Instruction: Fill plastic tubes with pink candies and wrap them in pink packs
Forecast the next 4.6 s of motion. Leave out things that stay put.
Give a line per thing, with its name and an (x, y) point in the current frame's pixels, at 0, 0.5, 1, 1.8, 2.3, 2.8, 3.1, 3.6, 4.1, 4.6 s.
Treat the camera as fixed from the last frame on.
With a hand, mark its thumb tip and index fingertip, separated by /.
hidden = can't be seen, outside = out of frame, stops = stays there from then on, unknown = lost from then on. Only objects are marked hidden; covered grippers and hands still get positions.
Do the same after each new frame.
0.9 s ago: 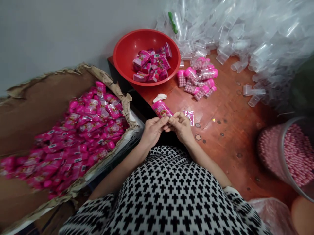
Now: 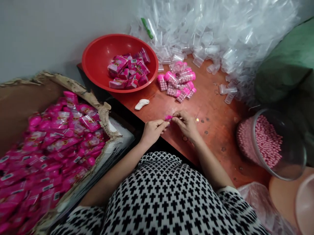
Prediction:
pink printed wrapper sleeve: (169, 118) (158, 116) (156, 112) (159, 108) (154, 107) (171, 119) (168, 122) (165, 134) (154, 121) (156, 118)
clear candy tube with pink cap: (183, 95) (184, 93) (167, 127) (166, 122) (168, 122) (180, 124) (180, 124) (180, 124) (180, 119) hidden
left hand: (169, 122)/(170, 127) (163, 117)/(158, 123) (155, 109)/(155, 113) (166, 114)/(164, 118) (164, 113)/(161, 112) (173, 125)/(172, 128) (170, 128)/(171, 132) (165, 130)/(164, 133) (153, 116)/(151, 120) (154, 113)/(155, 116)
right hand: (174, 116)/(174, 118) (178, 95)/(187, 91) (170, 126)/(168, 125) (166, 124)/(167, 120) (170, 121)/(170, 120) (168, 112)/(171, 109) (173, 111)/(174, 108) (169, 127)/(171, 124) (177, 122)/(181, 117) unknown

